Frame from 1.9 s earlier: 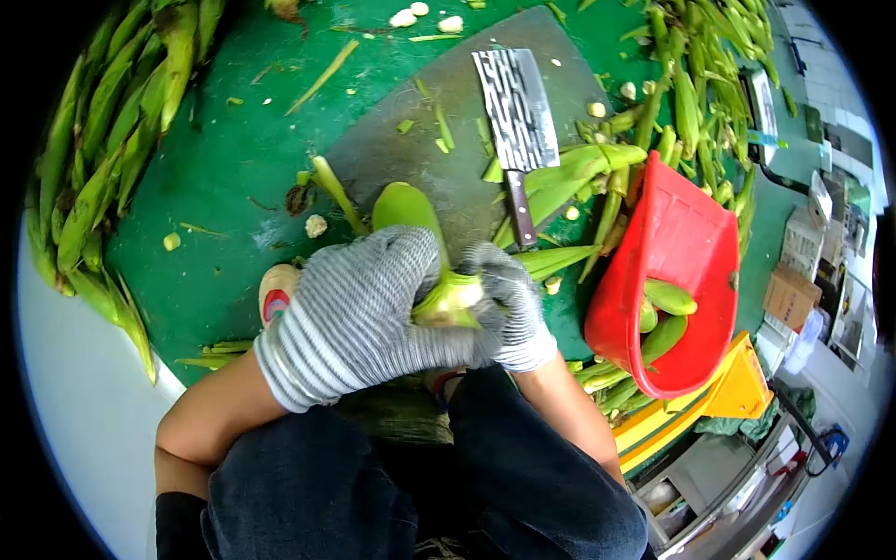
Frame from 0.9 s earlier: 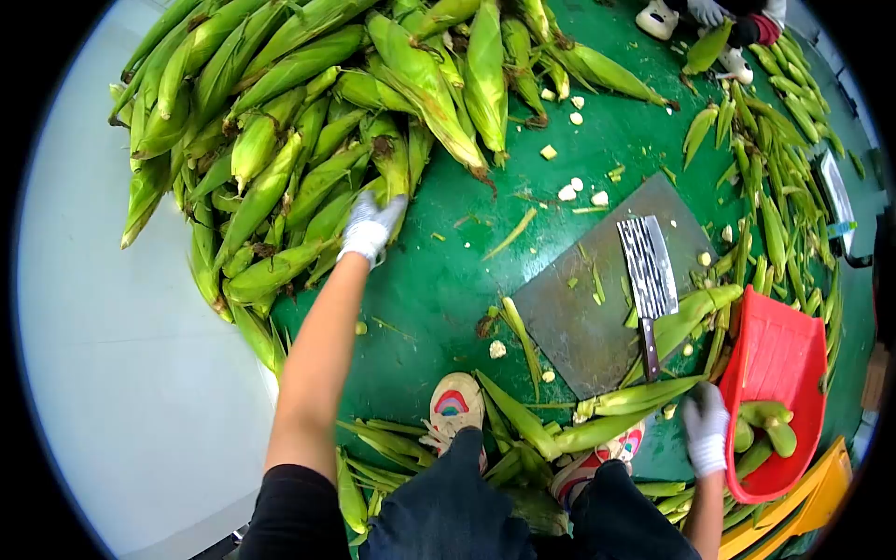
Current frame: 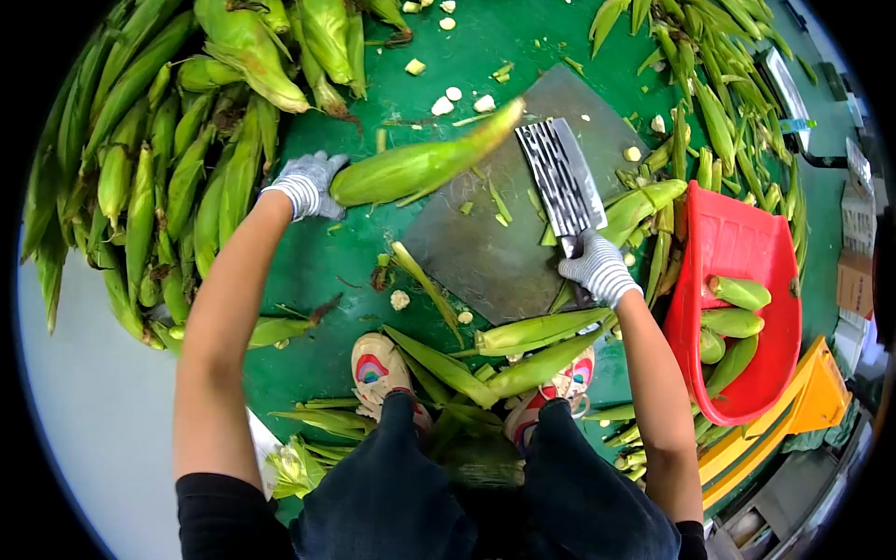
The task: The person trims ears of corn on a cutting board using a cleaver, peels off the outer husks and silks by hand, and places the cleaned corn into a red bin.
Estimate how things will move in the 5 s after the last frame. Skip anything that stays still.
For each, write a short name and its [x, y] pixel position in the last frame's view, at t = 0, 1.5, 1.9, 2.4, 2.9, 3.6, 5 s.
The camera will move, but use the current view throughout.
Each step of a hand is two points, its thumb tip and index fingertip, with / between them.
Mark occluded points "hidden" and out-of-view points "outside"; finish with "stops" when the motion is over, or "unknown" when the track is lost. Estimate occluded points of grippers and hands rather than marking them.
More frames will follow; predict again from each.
cleaver with dark handle: [564, 189] [556, 229] [562, 223] [576, 218] [559, 226] [716, 199] [509, 238]
long-stalked ear of corn: [413, 168] [468, 249] [467, 276] [454, 266] [474, 284] [482, 233] [447, 327]
left hand: [336, 214]/[343, 159] [403, 273]/[389, 233] [408, 307]/[437, 331] [373, 226]/[407, 200] [476, 225]/[437, 172] [466, 268]/[476, 210] [466, 362]/[467, 287]
right hand: [565, 265]/[580, 250] [548, 269]/[556, 267] [564, 299]/[573, 305] [575, 316]/[591, 319] [559, 299]/[571, 296] [616, 285]/[627, 286] [448, 359]/[462, 343]

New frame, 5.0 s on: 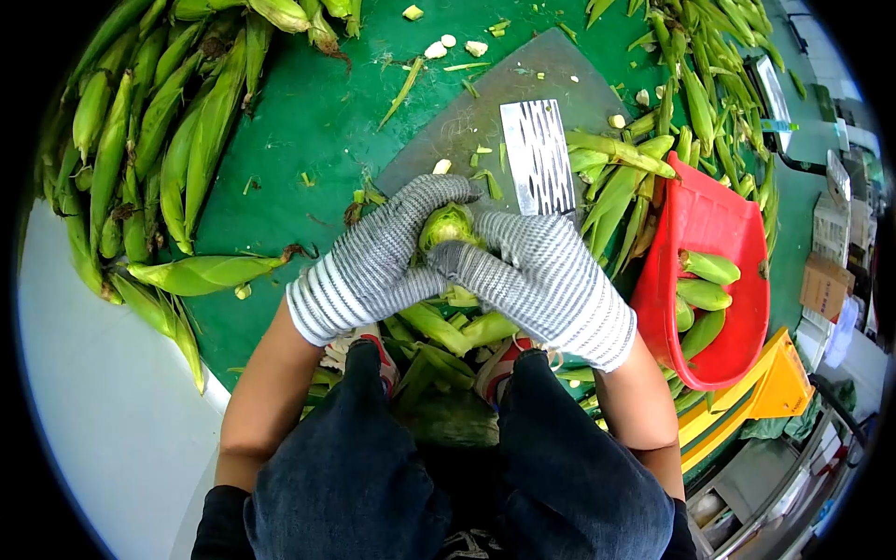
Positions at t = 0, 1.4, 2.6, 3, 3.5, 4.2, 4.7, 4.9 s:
long-stalked ear of corn: [448, 234] [484, 255] hidden [481, 225] [437, 193] [496, 229] [541, 182] [487, 172]
left hand: [464, 276]/[471, 193] [445, 236]/[450, 231] [416, 216]/[422, 210] [375, 217]/[377, 220] [463, 187]/[435, 134] [448, 165]/[474, 181] [478, 134]/[511, 139] [420, 135]/[461, 146]
right hand: [452, 263]/[463, 253] [529, 270]/[536, 260] [408, 211]/[432, 191] [559, 155]/[546, 173] [466, 142]/[484, 172] [558, 154]/[569, 155] [637, 125]/[599, 113] [621, 125]/[584, 113]

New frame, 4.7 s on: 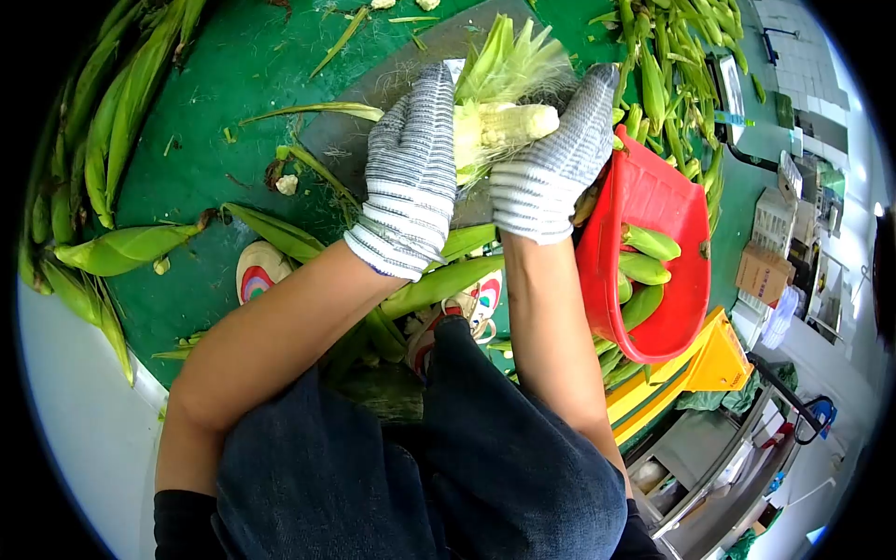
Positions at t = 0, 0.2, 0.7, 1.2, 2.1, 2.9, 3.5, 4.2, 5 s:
cleaver with dark handle: [483, 88] [483, 88] [483, 88] [483, 88] [483, 88] [483, 88] [483, 88] [483, 88] [497, 119]
long-stalked ear of corn: [487, 132] [424, 121] [376, 135] [496, 208] [444, 182] [482, 151] [483, 157] [381, 154] [431, 99]
small pale corn cob tip: hidden hidden hidden hidden [630, 219] [663, 220] [663, 220] [647, 211] [604, 264]
left hand: [421, 72]/[456, 84] [354, 77]/[397, 93] [307, 93]/[345, 98] [456, 153]/[482, 161] [387, 101]/[395, 120] [432, 252]/[405, 150] [443, 258]/[427, 175] [416, 141]/[395, 104] [430, 124]/[413, 50]
right hand: [604, 79]/[561, 64] [580, 83]/[540, 68] [537, 104]/[514, 103] [542, 185]/[536, 189] [658, 214]/[613, 177] [520, 134]/[530, 110] [501, 131]/[496, 118] [647, 214]/[656, 218] [496, 203]/[509, 188]

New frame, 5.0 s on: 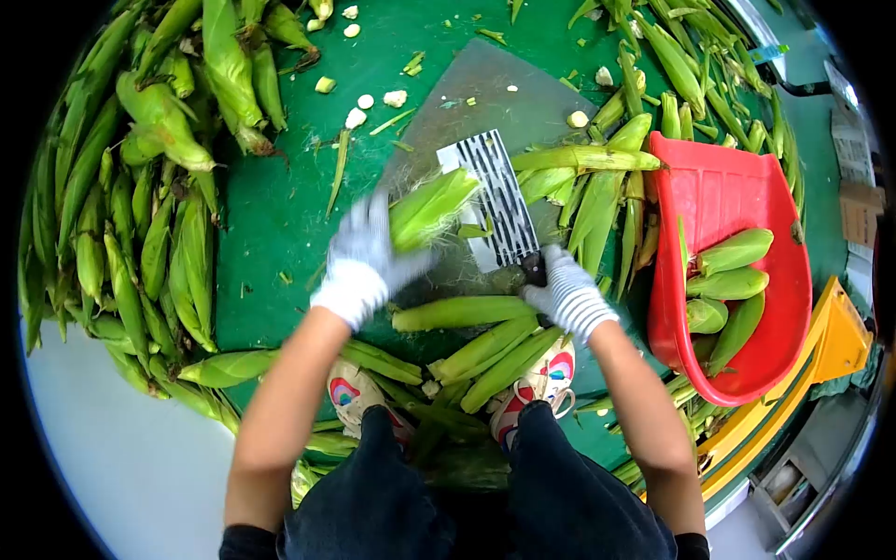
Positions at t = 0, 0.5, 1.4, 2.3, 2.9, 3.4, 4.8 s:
cleaver with dark handle: [493, 207] [473, 184] [477, 235] [452, 205] [493, 235] [506, 184] [501, 175]
long-stalked ear of corn: [417, 217] [414, 233] [414, 232] [382, 281] [359, 258] [395, 275] [404, 309]
small pale corn cob tip: [674, 310] [633, 370] stops
left hand: [425, 243]/[381, 176] [412, 270]/[408, 200] [422, 252]/[409, 198] [421, 257]/[391, 222] [287, 222]/[303, 207] [347, 310]/[337, 289] [399, 380]/[377, 306]
right hand: [534, 284]/[547, 260] [507, 293]/[522, 264] [488, 293]/[501, 295] [476, 288]/[485, 278] [512, 328]/[536, 324] [494, 334]/[513, 328] [447, 266]/[454, 248]

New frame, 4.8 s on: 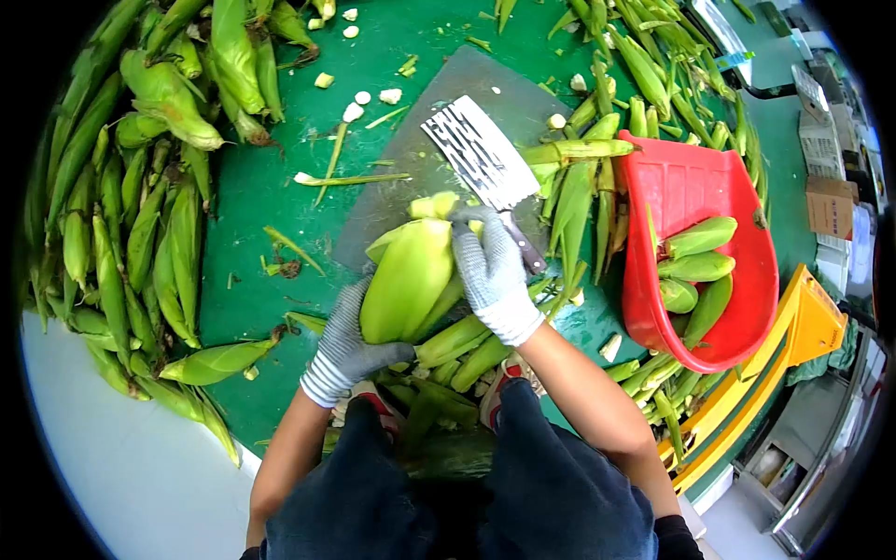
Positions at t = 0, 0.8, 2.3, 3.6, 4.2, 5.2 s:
cleaver with dark handle: [484, 165] [484, 165] [510, 231] [485, 181] [541, 186] [541, 186]
long-stalked ear of corn: [409, 277] [727, 228] [720, 259] stops
green ear of corn with brown silk: [217, 363] [208, 366] [405, 252] [348, 229] [394, 303] [346, 255]
left hand: [404, 348]/[378, 280] [259, 370]/[241, 329] [332, 297]/[321, 255] [294, 268]/[322, 284] [311, 378]/[340, 374] [282, 325]/[278, 328]
right hand: [452, 234]/[457, 219] [720, 257]/[747, 225] [522, 331]/[541, 332] [491, 267]/[503, 276] [481, 241]/[480, 216] [568, 269]/[579, 251]

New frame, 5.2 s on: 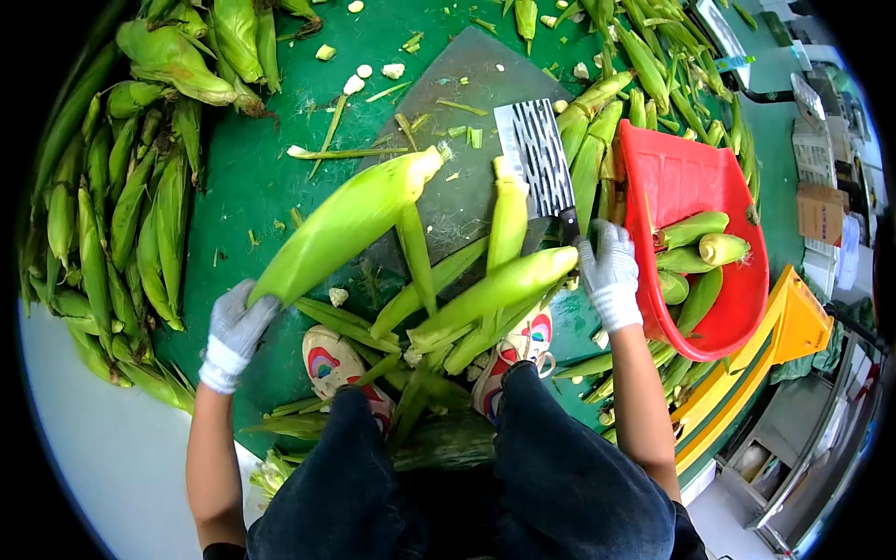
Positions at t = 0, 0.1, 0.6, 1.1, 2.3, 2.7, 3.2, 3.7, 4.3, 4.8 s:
cleaver with dark handle: [539, 165] [540, 165] [538, 124] [486, 132] [482, 189] [470, 186] [505, 181] stops
green ear of corn with brown silk: [343, 227] [367, 210] [380, 178] [369, 181] [404, 215] [395, 219] [413, 227] [314, 254] [300, 257] [277, 219]
left hand: [273, 300]/[268, 305] [306, 269]/[295, 279] [319, 221]/[297, 225] [305, 219]/[297, 231] [408, 240]/[411, 185] [406, 240]/[407, 185] [417, 268]/[402, 183] [362, 288]/[334, 206] [346, 296]/[324, 210] [270, 234]/[246, 206]
right hand: [570, 251]/[580, 233] [573, 242]/[591, 231] [560, 234]/[585, 239] [486, 225]/[499, 229] [510, 279]/[533, 279] [492, 261]/[499, 255] [533, 277]/[569, 277] [361, 256]/[358, 258] [310, 265]/[318, 268] [295, 235]/[305, 257]

